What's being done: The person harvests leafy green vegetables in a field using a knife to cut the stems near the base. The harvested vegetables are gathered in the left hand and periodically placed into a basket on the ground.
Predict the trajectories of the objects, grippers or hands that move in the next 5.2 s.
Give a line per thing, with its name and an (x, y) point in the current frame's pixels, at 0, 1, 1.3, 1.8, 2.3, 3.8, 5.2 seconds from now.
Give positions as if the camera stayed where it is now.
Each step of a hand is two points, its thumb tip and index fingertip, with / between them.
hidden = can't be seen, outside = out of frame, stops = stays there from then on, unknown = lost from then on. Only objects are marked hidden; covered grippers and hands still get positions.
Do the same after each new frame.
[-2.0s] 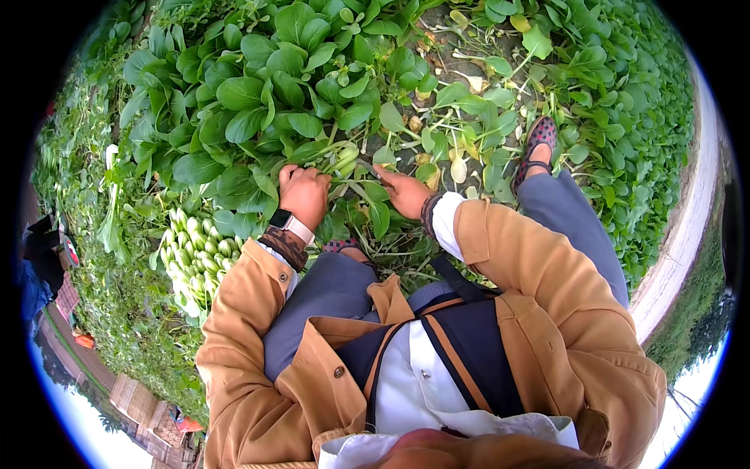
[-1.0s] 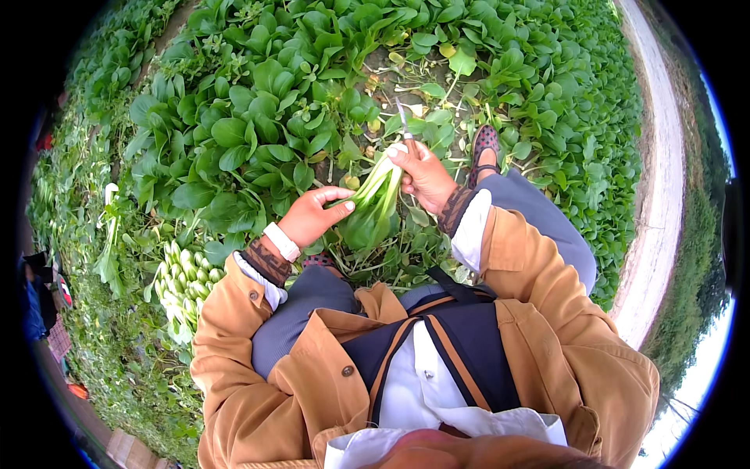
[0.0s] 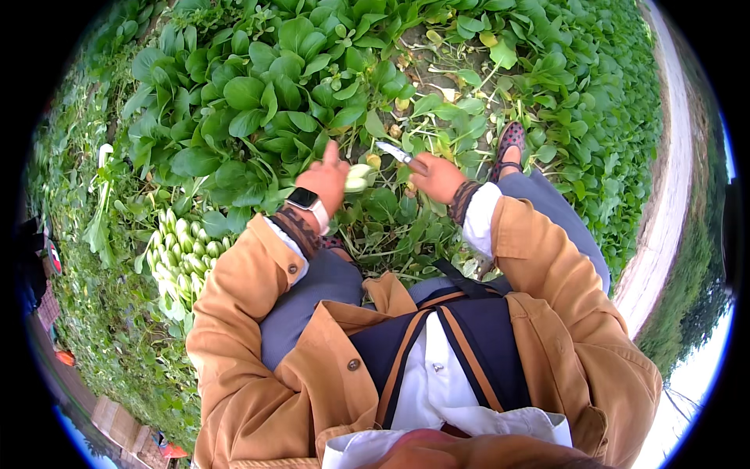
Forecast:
small knife with wooden handle: (403, 157) (327, 159) (374, 152) (395, 143) (329, 182) (325, 185) (476, 122)
bunch of bok choy: (350, 179) (307, 205) (310, 210) (372, 191) (312, 221) (300, 235) (338, 190)
left hand: (330, 183)/(335, 176) (299, 225)/(297, 199) (315, 230)/(319, 203) (387, 219)/(370, 177) (291, 222)/(292, 210) (292, 249)/(296, 225) (359, 237)/(322, 141)
right hand: (410, 179)/(407, 167) (348, 179)/(328, 158) (384, 170)/(376, 158) (378, 174)/(381, 160) (349, 190)/(333, 176) (354, 199)/(326, 181) (387, 205)/(414, 183)

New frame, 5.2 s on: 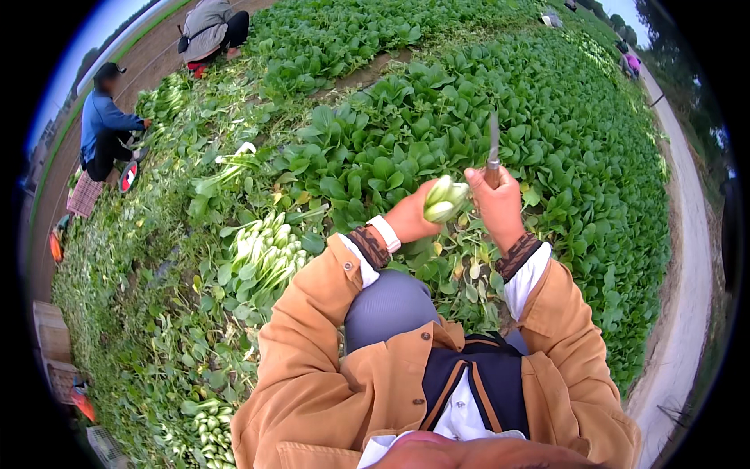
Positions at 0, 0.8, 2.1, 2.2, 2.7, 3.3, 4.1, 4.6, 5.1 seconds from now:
small knife with wooden handle: (493, 155) (471, 236) (379, 242) (382, 256) (424, 185) (375, 248) (408, 231) (458, 214) (430, 228)
bunch of bok choy: (442, 200) (260, 248) hidden hidden hidden hidden hidden hidden hidden
bunch of bok choy: hidden hidden (355, 237) (352, 238) (404, 220) (353, 263) (367, 252) (439, 237) (403, 233)
left hand: (443, 228)/(442, 178) (277, 252)/(251, 244) (348, 246)/(353, 243) (342, 239)/(344, 235) (390, 242)/(393, 237) (341, 264)/(342, 260) (365, 261)/(373, 246) (436, 252)/(445, 231) (392, 227)/(399, 222)
right hand: (471, 172)/(477, 179) (468, 249)/(475, 249) (385, 252)/(379, 238) (389, 264)/(382, 253) (408, 205)/(417, 200) (386, 257)/(378, 243) (412, 241)/(412, 246) (453, 221)/(452, 228) (432, 239)/(433, 221)

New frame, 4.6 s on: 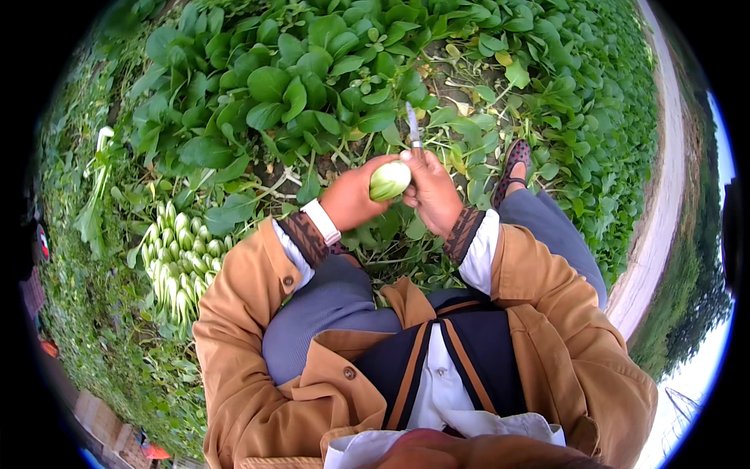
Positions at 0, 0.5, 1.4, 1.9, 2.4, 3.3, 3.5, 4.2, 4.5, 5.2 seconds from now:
small knife with wooden handle: (415, 136) (369, 142) (358, 162) (413, 106) (386, 156) (353, 164) (332, 149) (337, 156) (360, 131) (317, 102)
bunch of bok choy: (389, 182) (331, 161) (324, 166) (319, 192) (342, 165) (302, 158) (297, 165) (285, 163) (295, 207) (240, 210)
left hand: (388, 206)/(395, 166) (311, 159)/(319, 145) (321, 185)/(323, 156) (338, 193)/(347, 172) (327, 160)/(335, 146) (289, 148)/(294, 142) (279, 161)/(290, 148) (268, 171)/(279, 148) (303, 219)/(298, 178) (286, 238)/(262, 193)
right hand: (407, 155)/(406, 159) (375, 159)/(370, 130) (363, 173)/(355, 151) (394, 138)/(407, 122) (390, 176)/(391, 165) (364, 181)/(359, 159) (338, 168)/(336, 139) (350, 175)/(342, 146) (366, 137)/(357, 146) (319, 151)/(319, 135)

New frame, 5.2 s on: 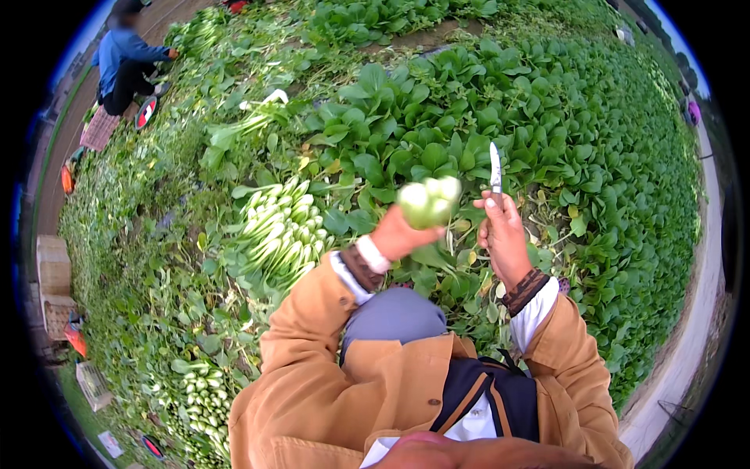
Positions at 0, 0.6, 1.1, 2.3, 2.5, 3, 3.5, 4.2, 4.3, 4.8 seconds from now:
small knife with wooden handle: (496, 178) (493, 230) (464, 248) (505, 230) (523, 235) (494, 234) (488, 220) (491, 241) (495, 240) (497, 225)
bunch of bok choy: (427, 203) (274, 215) hidden hidden hidden hidden hidden hidden hidden hidden
bunch of bok choy: hidden hidden hidden (482, 250) (496, 250) (451, 213) (446, 225) (439, 225) (437, 222) (445, 250)
left hand: (444, 232)/(442, 204) (298, 238)/(272, 213) (445, 238)/(450, 233) (468, 255)/(477, 235) (492, 263)/(506, 243) (440, 213)/(454, 203) (438, 220)/(449, 216) (432, 231)/(446, 225) (437, 238)/(450, 229) (452, 260)/(460, 256)
right hand: (487, 199)/(484, 195) (490, 248)/(487, 244) (466, 260)/(467, 251) (489, 238)/(493, 242) (514, 243)/(510, 248) (489, 244)/(493, 243) (493, 233)/(491, 218) (487, 253)/(487, 252) (492, 246)/(489, 251) (483, 253)/(479, 256)

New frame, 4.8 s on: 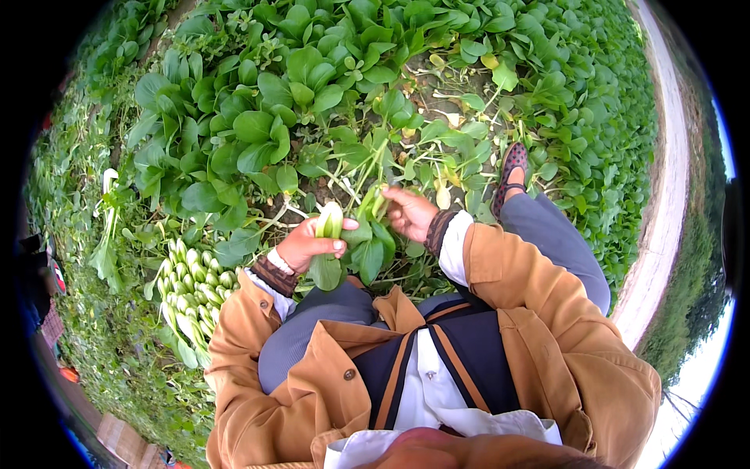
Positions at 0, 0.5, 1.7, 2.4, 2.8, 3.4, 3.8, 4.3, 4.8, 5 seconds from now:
small knife with wooden handle: (379, 149) (364, 132) (323, 153) (291, 184) (263, 179) (287, 188) (324, 100) (329, 166) (481, 213) (458, 261)
bunch of bok choy: (328, 233) (350, 187) (297, 227) (252, 216) (251, 241) (251, 260) (272, 240) (193, 271) (198, 286) hidden
left hand: (342, 244)/(352, 223) (373, 206)/(367, 161) (302, 239)/(299, 212) (240, 231)/(239, 211) (246, 262)/(237, 237) (249, 273)/(239, 250) (274, 255)/(266, 215) (226, 279)/(174, 252) (220, 298)/(182, 295) (206, 315)/(168, 313)
right hand: (383, 190)/(382, 192) (357, 165)/(359, 158) (346, 160)/(339, 161) (305, 194)/(289, 177) (285, 183)/(263, 173) (299, 202)/(293, 189) (301, 159)/(315, 123) (325, 193)/(322, 181) (467, 233)/(458, 231) (446, 276)/(443, 275)

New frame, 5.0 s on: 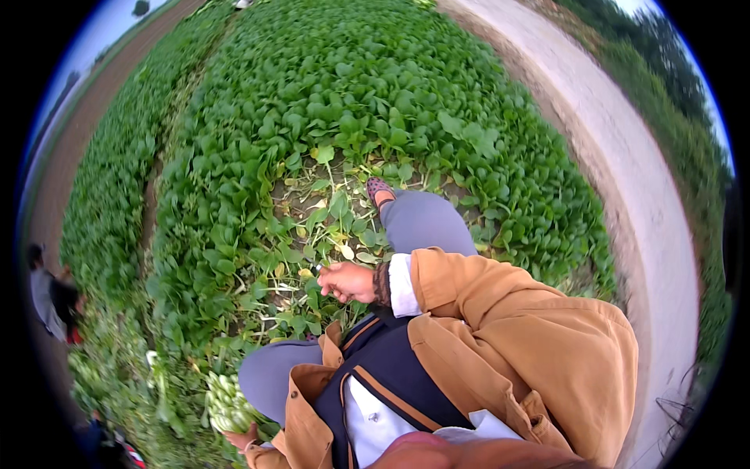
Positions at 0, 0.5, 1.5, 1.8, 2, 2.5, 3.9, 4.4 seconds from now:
small knife with wooden handle: (319, 269) (358, 220) (292, 133) (308, 144) (299, 145) (295, 126) (316, 175) hidden
left hand: (250, 424)/(220, 430) (281, 412)/(260, 407) (314, 318)/(307, 319) (306, 314)/(302, 314) (298, 316)/(295, 315) (219, 279)/(220, 274) (300, 160)/(301, 160) (283, 170)/(283, 174)
right hand: (317, 281)/(320, 283) (358, 239)/(353, 236) (297, 143)/(300, 144) (313, 151)/(315, 154) (304, 155)/(304, 156) (295, 141)/(297, 143) (318, 185)/(318, 177) (316, 172)/(313, 164)

